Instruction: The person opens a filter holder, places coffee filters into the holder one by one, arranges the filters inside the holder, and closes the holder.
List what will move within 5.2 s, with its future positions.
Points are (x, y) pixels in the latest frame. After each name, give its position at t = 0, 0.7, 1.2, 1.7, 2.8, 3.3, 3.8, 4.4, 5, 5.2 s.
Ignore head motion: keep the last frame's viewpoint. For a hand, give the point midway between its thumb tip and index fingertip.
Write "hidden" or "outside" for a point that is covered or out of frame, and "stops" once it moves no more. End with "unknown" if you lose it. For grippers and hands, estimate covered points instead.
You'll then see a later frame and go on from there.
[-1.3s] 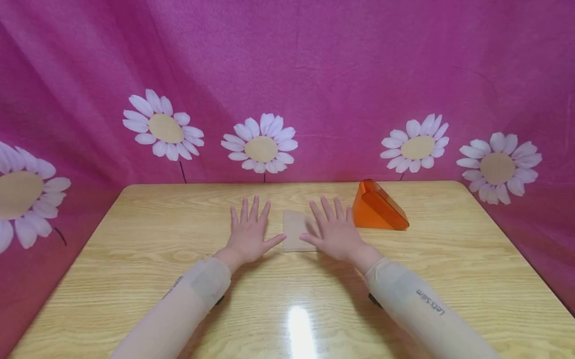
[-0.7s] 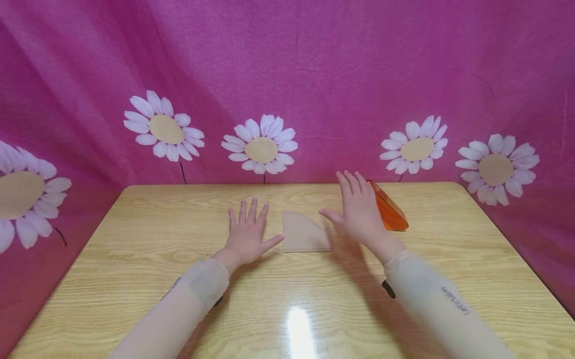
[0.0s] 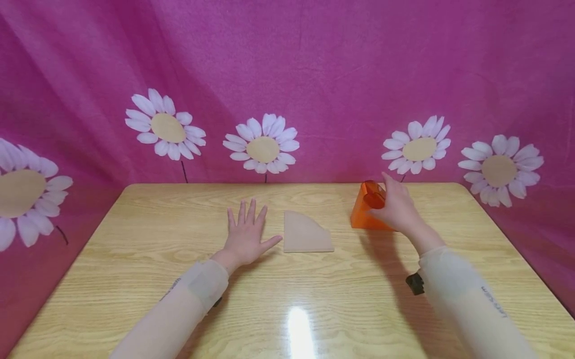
orange filter holder with translucent lid: (368, 209) (372, 210) (370, 210) (370, 211) (359, 211) (338, 216) (313, 226) (304, 236) (291, 246) (285, 247)
right hand: (375, 191) (377, 204) (376, 204) (373, 206) (365, 208) (349, 215) (328, 225) (317, 235) (305, 242) (301, 244)

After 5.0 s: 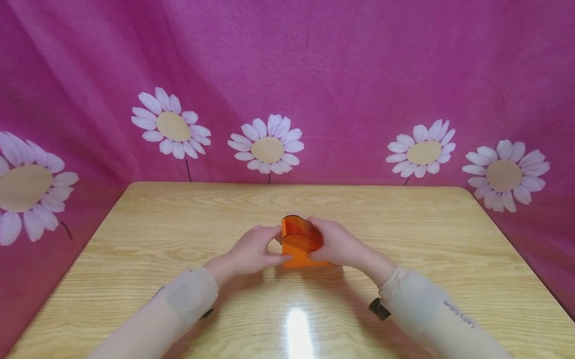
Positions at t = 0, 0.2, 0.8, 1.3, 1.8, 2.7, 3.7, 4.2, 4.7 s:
orange filter holder with translucent lid: (299, 246) (294, 248) (287, 254) (283, 256) (280, 257) (276, 257) (272, 258) (266, 256) (263, 256)
left hand: (296, 246) (291, 247) (282, 252) (277, 253) (272, 254) (267, 254) (265, 255) (258, 253) (255, 253)
right hand: (308, 243) (305, 245) (296, 247) (293, 249) (290, 243) (293, 247) (305, 247) (310, 247) (318, 251)

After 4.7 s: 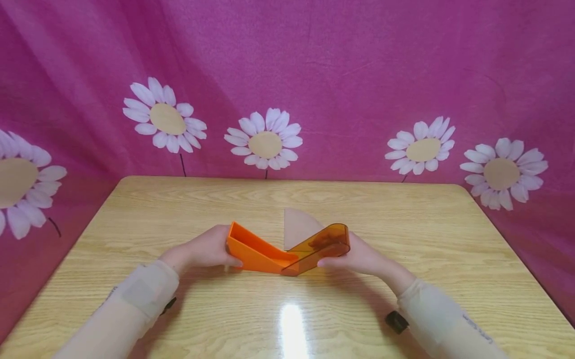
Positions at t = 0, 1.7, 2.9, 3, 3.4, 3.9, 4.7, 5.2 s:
orange filter holder with translucent lid: (261, 254) (258, 253) (267, 231) (268, 230) stops
stack of brown paper coffee filters: (299, 226) (304, 225) (349, 232) (349, 233) (351, 236) (356, 237) stops
left hand: (252, 251) (250, 251) (259, 230) (259, 230) stops
right hand: (317, 249) (323, 242) (360, 237) (362, 237) (365, 235) (371, 237) (372, 232) (383, 227)

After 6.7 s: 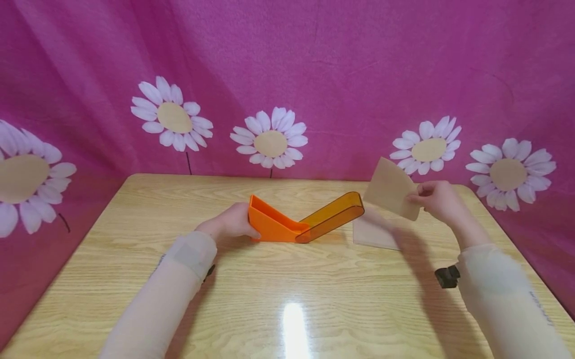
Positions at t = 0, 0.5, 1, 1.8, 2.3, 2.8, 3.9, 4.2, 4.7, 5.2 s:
brown paper coffee filter: (393, 189) (375, 164) (349, 162) (311, 182) (294, 195) (291, 198) (281, 208) (280, 209) (278, 211) (276, 213)
right hand: (407, 200) (392, 175) (369, 175) (333, 190) (317, 200) (314, 201) (302, 209) (301, 212) stops

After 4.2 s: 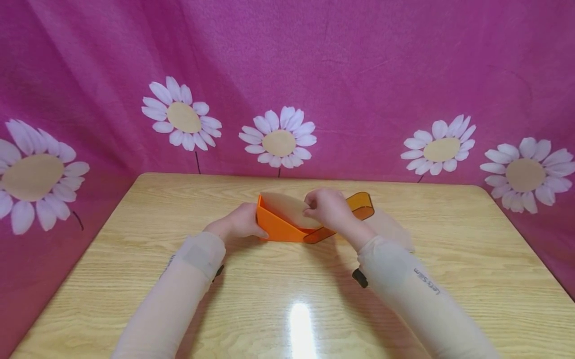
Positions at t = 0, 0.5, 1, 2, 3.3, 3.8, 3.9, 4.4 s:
right hand: (309, 212) (308, 215) (309, 216) (343, 176) (385, 226) (386, 223) (386, 223) (393, 224)

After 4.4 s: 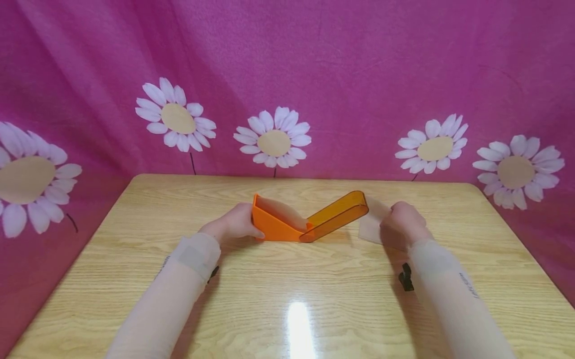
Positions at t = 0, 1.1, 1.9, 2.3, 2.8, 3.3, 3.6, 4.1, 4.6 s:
brown paper coffee filter: (377, 215) (385, 191) (369, 169) (343, 173) (319, 180) (306, 190) (299, 193) (292, 200) (286, 204)
right hand: (388, 221) (389, 192) (376, 172) (351, 175) (329, 181) (318, 192) (312, 195) (306, 200) (300, 205)

